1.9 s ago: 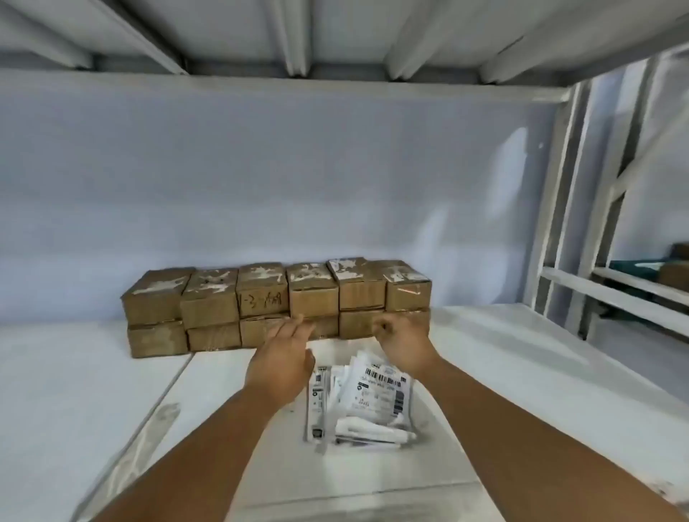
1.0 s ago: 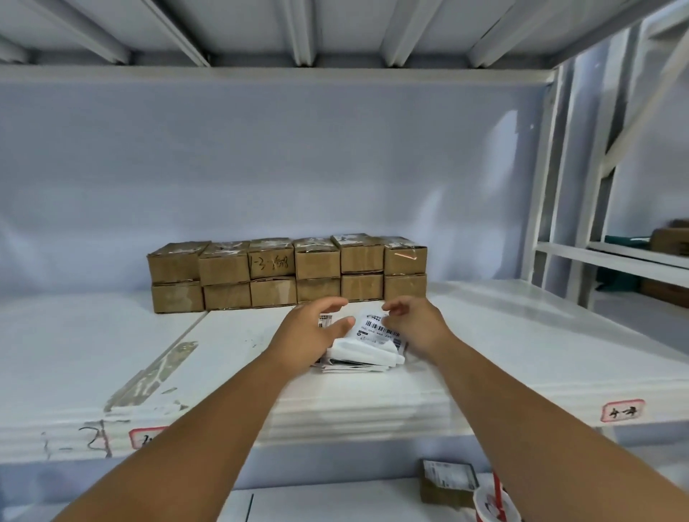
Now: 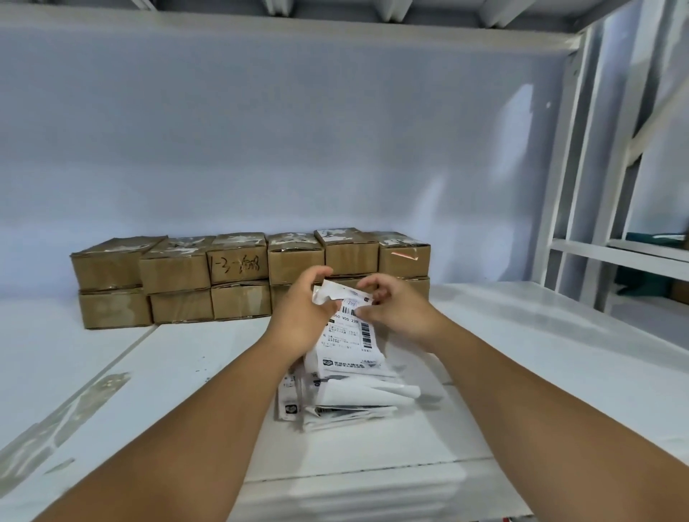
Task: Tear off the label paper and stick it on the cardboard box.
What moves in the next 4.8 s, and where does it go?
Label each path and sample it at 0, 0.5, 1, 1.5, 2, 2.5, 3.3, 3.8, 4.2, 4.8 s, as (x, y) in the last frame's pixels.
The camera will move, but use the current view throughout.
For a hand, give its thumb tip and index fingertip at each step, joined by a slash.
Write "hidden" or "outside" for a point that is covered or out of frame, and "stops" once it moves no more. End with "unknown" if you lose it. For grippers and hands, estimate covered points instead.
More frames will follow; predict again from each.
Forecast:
white shipping label: (349, 329) (357, 332) (357, 332) (358, 334) (363, 312) (365, 320) (361, 307) (340, 302) (372, 340) (340, 319)
small cardboard box with an orange mark: (401, 255) (401, 255) (401, 255) (401, 255) (401, 255) (401, 255) (401, 255) (401, 255) (397, 252) (415, 219)
left hand: (339, 298)/(338, 270) (345, 301)/(343, 292) (349, 304)/(346, 289) (348, 302)/(352, 291) (326, 274)/(338, 292) (341, 307)/(347, 296) (341, 270)/(334, 273) (327, 255)/(330, 258) (376, 323)/(382, 332) (345, 295)/(350, 299)
right hand: (350, 312)/(353, 290) (355, 305)/(356, 293) (354, 306)/(350, 297) (351, 303)/(360, 302) (365, 289)/(370, 288) (383, 288)/(372, 287) (374, 267)/(374, 271) (400, 245)/(399, 246) (374, 266)/(395, 236) (399, 237)/(420, 211)

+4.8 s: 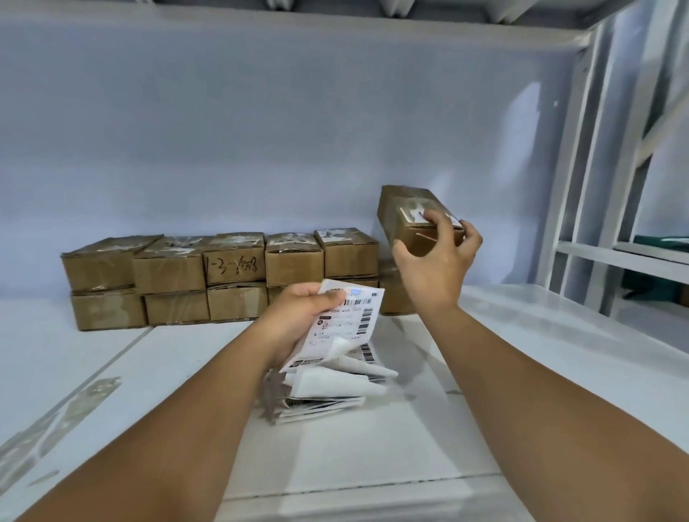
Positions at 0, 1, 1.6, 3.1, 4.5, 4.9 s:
white shipping label: (339, 324) (495, 307) (473, 324) (475, 309) hidden hidden
small cardboard box with an orange mark: (418, 221) (592, 338) (571, 358) stops
translucent white backing paper: hidden hidden hidden (431, 309) outside hidden
left hand: (344, 299)/(350, 303) (473, 276)/(493, 283) (463, 280)/(469, 291) (421, 292)/(437, 293) (640, 268)/outside outside
right hand: (400, 240)/(423, 212) (486, 328)/(520, 283) (533, 348)/(526, 328) (500, 252)/(517, 252) unknown

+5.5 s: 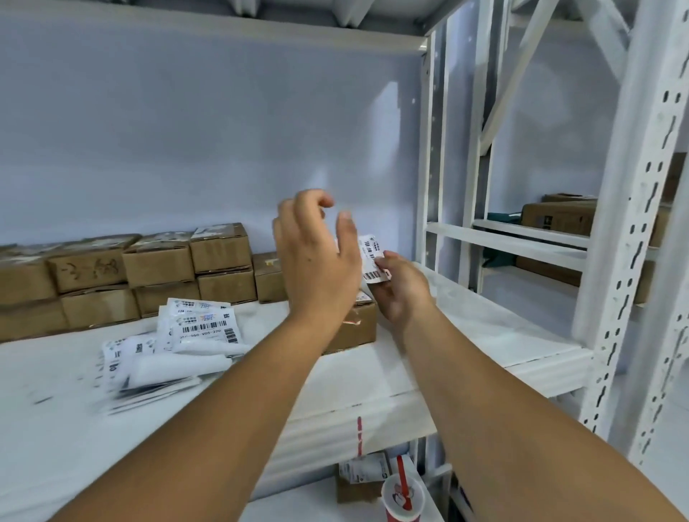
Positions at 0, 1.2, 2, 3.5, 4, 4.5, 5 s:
white shipping label: (369, 259) (357, 267) (360, 265) (358, 274) stops
small cardboard box with an orange mark: (351, 322) (319, 259) (332, 267) (332, 274) (329, 276) stops
left hand: (339, 211)/(327, 204) (332, 266)/(337, 232) (330, 265)/(336, 219) (325, 251)/(302, 206) (328, 251)/(301, 211) (327, 252)/(305, 215) (320, 253)/(306, 216)
right hand: (372, 265)/(377, 253) (364, 234)/(376, 231) (367, 235)/(378, 231) (367, 231)/(377, 230) (364, 233)/(377, 227) stops

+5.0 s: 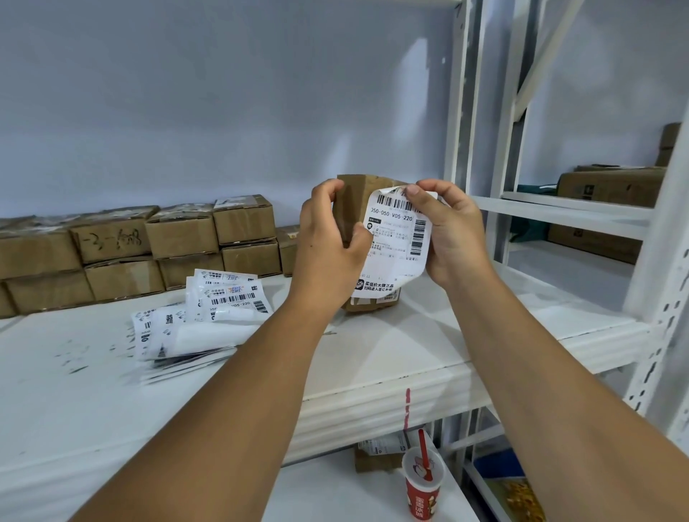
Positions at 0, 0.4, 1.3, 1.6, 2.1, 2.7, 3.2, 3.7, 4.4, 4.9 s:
white shipping label: (394, 242) (392, 244) (387, 262) (396, 252) (395, 255) (390, 257) (387, 255) (380, 250) (365, 252) (338, 234)
small cardboard box with an orange mark: (371, 243) (371, 243) (363, 253) (368, 254) (368, 255) (369, 255) (367, 254) (363, 254) (361, 256) (340, 241)
left hand: (357, 219)/(341, 180) (360, 216)/(341, 181) (366, 186)/(344, 177) (325, 182)/(343, 186) (359, 189)/(350, 183) (380, 207)/(345, 184) (383, 203)/(343, 182) (370, 199)/(342, 184) (345, 183)/(338, 191) (272, 184)/(292, 198)
right hand: (402, 193)/(413, 190) (399, 195)/(413, 189) (381, 200)/(393, 194) (395, 189)/(407, 185) (390, 193)/(402, 189) (386, 196)/(402, 190) (386, 194)/(400, 188) (375, 201)/(388, 177) (372, 190)/(368, 194) (373, 189)/(346, 211)

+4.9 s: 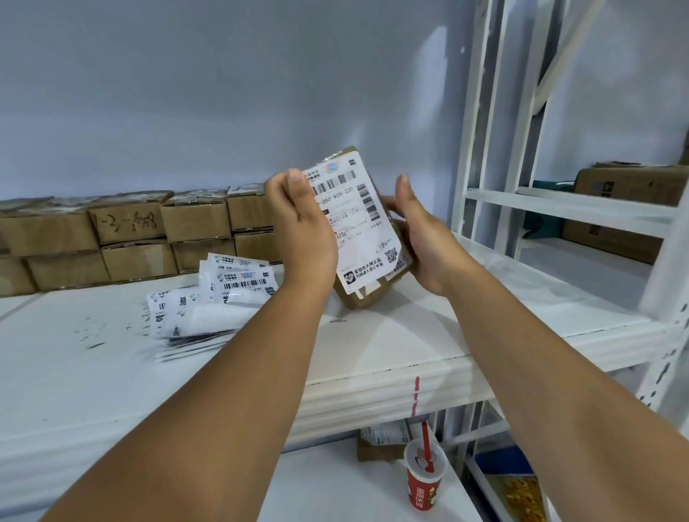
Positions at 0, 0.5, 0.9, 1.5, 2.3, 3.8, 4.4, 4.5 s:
white shipping label: (351, 222) (338, 194) (340, 177) (365, 171) (383, 184) (416, 223) (407, 217) (407, 217)
small cardboard box with an orange mark: (353, 229) (336, 199) (344, 179) (371, 185) (391, 199) (420, 240) (416, 235) (416, 235)
left hand: (288, 170)/(307, 184) (317, 181)/(312, 182) (320, 186)/(325, 183) (334, 212)/(333, 200) (348, 235)/(348, 208) (360, 259)/(361, 242) (353, 252)/(354, 235) (338, 243)/(337, 223)
right hand: (388, 178)/(359, 199) (373, 211)/(364, 198) (367, 230)/(365, 183) (389, 210)/(384, 191) (405, 212)/(402, 202) (413, 253)/(412, 222) (396, 222)/(404, 195) (383, 225)/(380, 206)

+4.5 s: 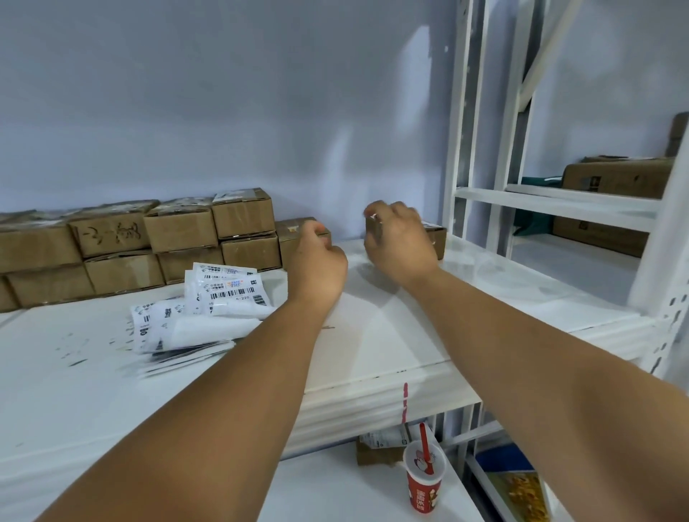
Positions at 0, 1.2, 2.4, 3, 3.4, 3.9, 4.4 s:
small taped cardboard box: (295, 240) (303, 245) (320, 283) (295, 283) (308, 278) (333, 283) (333, 283)
curled white shipping label: (209, 332) (209, 332) (240, 319) (231, 274) (184, 217) (302, 167) (294, 179)
left hand: (326, 248)/(324, 227) (294, 248)/(291, 237) (246, 340)/(242, 310) (203, 272)/(209, 270) (182, 244)/(186, 235) (310, 213)/(310, 208) (312, 216)/(310, 218)
right hand: (371, 227)/(367, 209) (312, 252)/(329, 234) (299, 289)/(334, 265) (280, 290)/(297, 236) (284, 283)/(300, 257) (375, 177)/(353, 201) (322, 228)/(324, 196)

